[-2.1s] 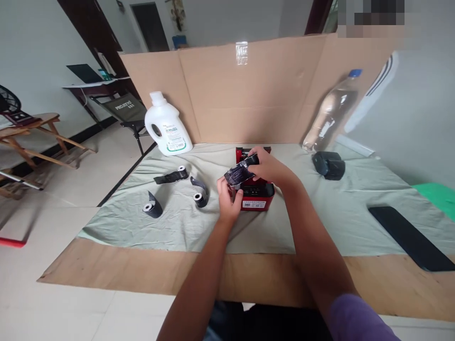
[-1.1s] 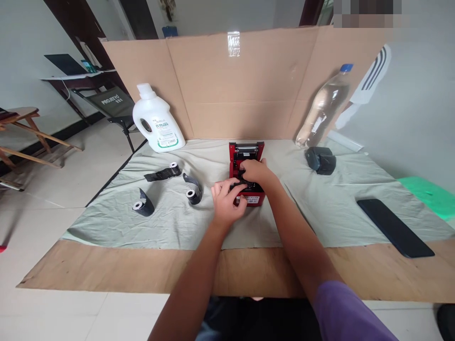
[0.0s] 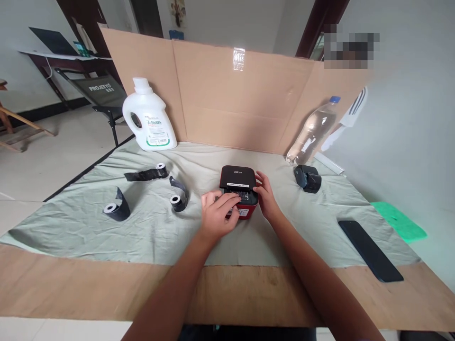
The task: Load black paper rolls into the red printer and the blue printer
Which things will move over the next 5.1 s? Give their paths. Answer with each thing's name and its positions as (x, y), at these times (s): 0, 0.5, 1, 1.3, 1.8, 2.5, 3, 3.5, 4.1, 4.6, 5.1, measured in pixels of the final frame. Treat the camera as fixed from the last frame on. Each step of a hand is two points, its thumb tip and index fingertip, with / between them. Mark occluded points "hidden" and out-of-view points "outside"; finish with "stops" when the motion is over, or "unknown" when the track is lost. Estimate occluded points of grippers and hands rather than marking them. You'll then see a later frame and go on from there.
red printer with black lid: (239, 192) (239, 193) (238, 193) (237, 193) (237, 191) (233, 186) (156, 154) (154, 156) stops
small dark blue printer: (308, 178) (308, 178) (308, 178) (308, 178) (308, 178) (308, 178) (308, 178) (308, 178) (308, 178) (293, 179) (233, 192)
black paper roll with long tail: (157, 171) (157, 171) (157, 171) (161, 172) (155, 193) stops
left hand: (234, 207)/(240, 199) (220, 194)/(228, 189) (183, 174)/(182, 166) (163, 172)/(164, 164) (160, 188)/(157, 183) (219, 178)/(217, 167) (143, 142)/(144, 136) (125, 149)/(125, 141) (262, 253)/(271, 237) (262, 257)/(270, 238) (259, 261)/(269, 248)
right hand: (254, 189)/(256, 173) (253, 190)/(253, 172) (254, 187)/(253, 174) (254, 187)/(252, 174) (253, 186)/(252, 176) (231, 204)/(239, 178) (154, 163)/(160, 147) (178, 169)/(180, 159) (314, 188)/(321, 187) (283, 177)/(302, 170) (224, 195)/(247, 177)

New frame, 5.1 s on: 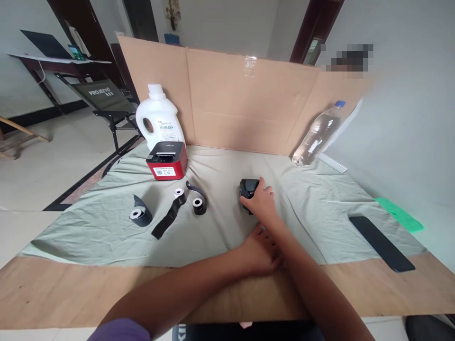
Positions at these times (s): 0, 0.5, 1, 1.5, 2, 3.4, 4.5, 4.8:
small black paper roll: hidden hidden hidden hidden hidden (252, 191) (248, 174) (161, 188)
left hand: (285, 259)/(291, 246) (278, 238)/(279, 239) (243, 189)/(241, 186) (244, 191)/(240, 192) (244, 191)/(241, 192) unknown
right hand: (242, 197)/(262, 178) (264, 177)/(260, 174) stops

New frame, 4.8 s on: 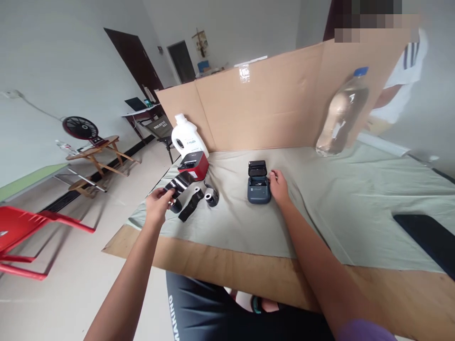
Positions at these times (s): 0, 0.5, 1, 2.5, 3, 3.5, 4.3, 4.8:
black paper roll: (211, 197) (211, 197) (211, 197) (211, 197) (211, 197) (210, 198) (241, 176) (253, 176)
small black paper roll: (176, 186) (176, 198) (172, 200) (157, 209) stops
left hand: (176, 190)/(173, 191) (181, 197)/(174, 192) (179, 196)/(173, 196) (161, 208)/(153, 209) (170, 212)/(166, 208) (213, 203)/(209, 198) (249, 180)/(241, 174) (250, 187)/(244, 182)
right hand: (271, 173)/(269, 171) (271, 173)/(270, 171) (270, 173)/(270, 171) (270, 173)/(269, 172) (270, 173)/(270, 172) (270, 174)/(270, 172) (252, 171)/(246, 167) (256, 167)/(256, 166)

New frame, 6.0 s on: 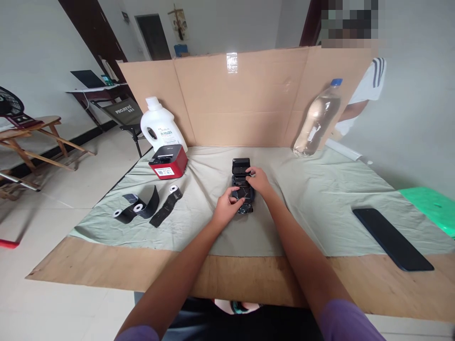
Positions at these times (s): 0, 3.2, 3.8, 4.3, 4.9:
red printer with black lid: (168, 162) (163, 158) (222, 163) (244, 178) (243, 179)
small dark blue printer: (243, 192) (311, 171) stops
right hand: (248, 177)/(246, 172) (171, 171)/(180, 156) (223, 177)/(234, 157) (243, 191)/(256, 171) (246, 192)/(259, 170)

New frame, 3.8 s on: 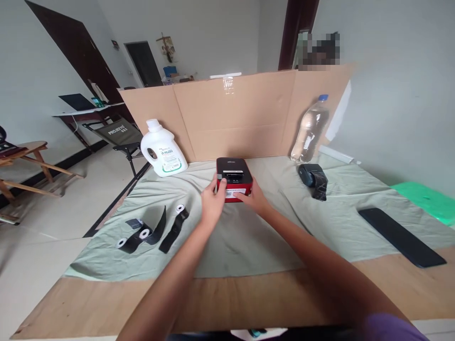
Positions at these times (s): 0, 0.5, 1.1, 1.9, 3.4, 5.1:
red printer with black lid: (234, 180) (254, 192) (254, 194) (253, 198) (232, 191) hidden
black paper roll: hidden hidden hidden hidden (186, 181) (185, 194)
black paper roll with long tail: (181, 213) (181, 213) (181, 213) (181, 213) (181, 213) (197, 204)
left hand: (221, 179)/(221, 175) (238, 195)/(237, 187) (239, 196)/(239, 196) (236, 195)/(238, 195) (234, 192)/(236, 195) unknown
right hand: (232, 193)/(240, 171) (252, 204)/(261, 183) (255, 205)/(265, 182) (263, 183)/(263, 170) (189, 185)/(190, 180) (202, 193)/(201, 194)

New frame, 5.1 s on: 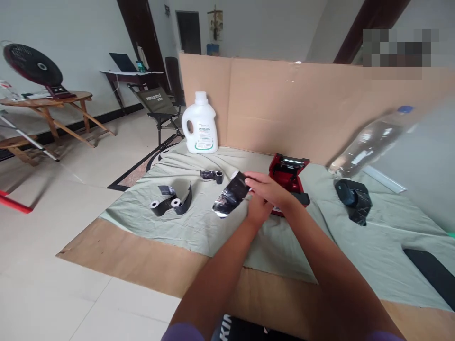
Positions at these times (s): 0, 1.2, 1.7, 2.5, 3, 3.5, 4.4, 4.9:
black paper roll with long tail: (236, 189) (288, 184) (289, 186) (288, 187) (288, 188) (292, 191) hidden hidden
right hand: (245, 180)/(242, 181) (288, 182)/(280, 179) (291, 184)/(281, 180) (289, 185)/(279, 182) (287, 190)/(282, 189) (308, 161)/(303, 162) (305, 192)/(308, 174) (307, 189)/(304, 178)

